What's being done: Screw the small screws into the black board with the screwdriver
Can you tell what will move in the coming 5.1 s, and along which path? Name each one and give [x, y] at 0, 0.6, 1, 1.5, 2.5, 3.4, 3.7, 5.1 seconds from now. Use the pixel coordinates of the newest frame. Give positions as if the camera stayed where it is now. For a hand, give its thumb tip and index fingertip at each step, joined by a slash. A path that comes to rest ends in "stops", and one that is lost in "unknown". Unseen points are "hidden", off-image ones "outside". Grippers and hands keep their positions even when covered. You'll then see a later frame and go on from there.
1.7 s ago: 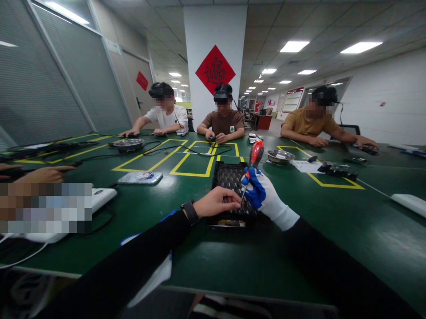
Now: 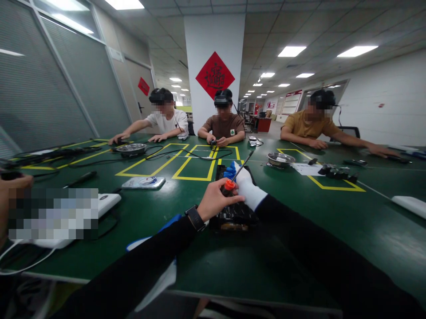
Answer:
left hand: [242, 196]/[237, 190] [237, 186]/[234, 189] [235, 189]/[234, 190] [235, 188]/[234, 193] [236, 190]/[234, 192] [236, 192]/[235, 192] [235, 190]/[234, 191] [235, 188]/[234, 189]

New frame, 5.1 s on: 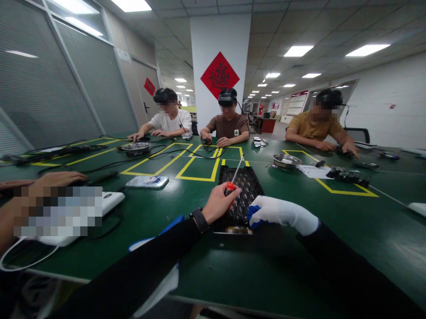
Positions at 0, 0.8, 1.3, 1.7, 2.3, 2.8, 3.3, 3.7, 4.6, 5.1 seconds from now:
right hand: [252, 223]/[254, 221] [252, 222]/[255, 219] [252, 224]/[254, 221] [252, 225]/[255, 221] [252, 223]/[254, 220] [251, 223]/[255, 220] [253, 224]/[255, 221] [253, 220]/[256, 220] [249, 194]/[248, 192] [249, 190]/[248, 193]

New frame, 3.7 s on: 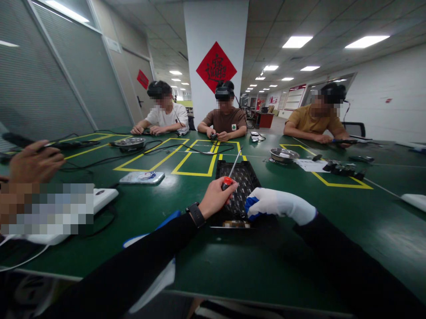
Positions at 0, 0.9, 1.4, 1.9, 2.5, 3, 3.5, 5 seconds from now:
red and black screwdriver: [229, 177] [230, 179] [230, 178] [232, 179] [230, 179] [230, 179] [231, 179] [241, 168]
left hand: [237, 185]/[236, 186] [237, 187]/[235, 190] [236, 187]/[235, 189] [239, 189]/[237, 191] [238, 187]/[235, 190] [238, 187]/[236, 190] [238, 186]/[236, 190] [244, 176]/[242, 162]
right hand: [250, 214]/[253, 213] [246, 187]/[245, 186] [246, 184]/[245, 187] [244, 187]/[245, 190] [251, 216]/[251, 211] [249, 217]/[250, 211] [248, 217]/[251, 210] [247, 183]/[238, 167]

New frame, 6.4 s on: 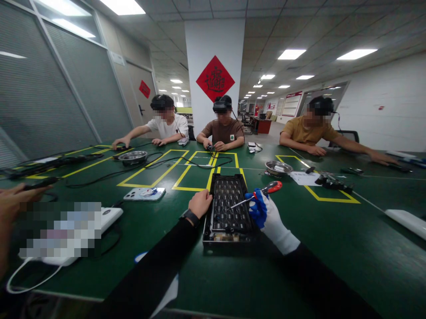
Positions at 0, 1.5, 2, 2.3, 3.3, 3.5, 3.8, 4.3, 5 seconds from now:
red and black screwdriver: [262, 191] [250, 189] [252, 192] [246, 189] [249, 190] stops
left hand: [211, 195]/[208, 200] [241, 221]/[241, 222] stops
right hand: [260, 191]/[252, 191] [250, 197]/[247, 197] [247, 199]/[247, 194] [249, 198]/[242, 195] [250, 197]/[243, 193] [252, 196]/[243, 192] [250, 197]/[244, 193] stops

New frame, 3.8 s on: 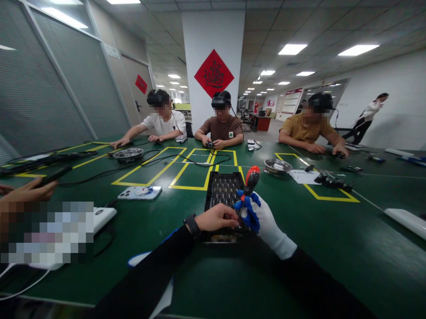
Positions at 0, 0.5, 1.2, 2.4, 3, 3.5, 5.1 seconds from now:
red and black screwdriver: [248, 190] [246, 189] [249, 190] [249, 191] [249, 191] [252, 192] [259, 190]
left hand: [239, 226]/[238, 227] [239, 225]/[238, 228] [239, 225]/[238, 224] [239, 226]/[238, 225] [238, 225]/[238, 224] [239, 226]/[239, 224] [238, 219]/[240, 219]
right hand: [248, 198]/[242, 194] [250, 197]/[242, 193] [248, 199]/[244, 193] [248, 200]/[244, 197] [248, 201]/[245, 196] [249, 198]/[247, 196] [254, 194]/[253, 195]

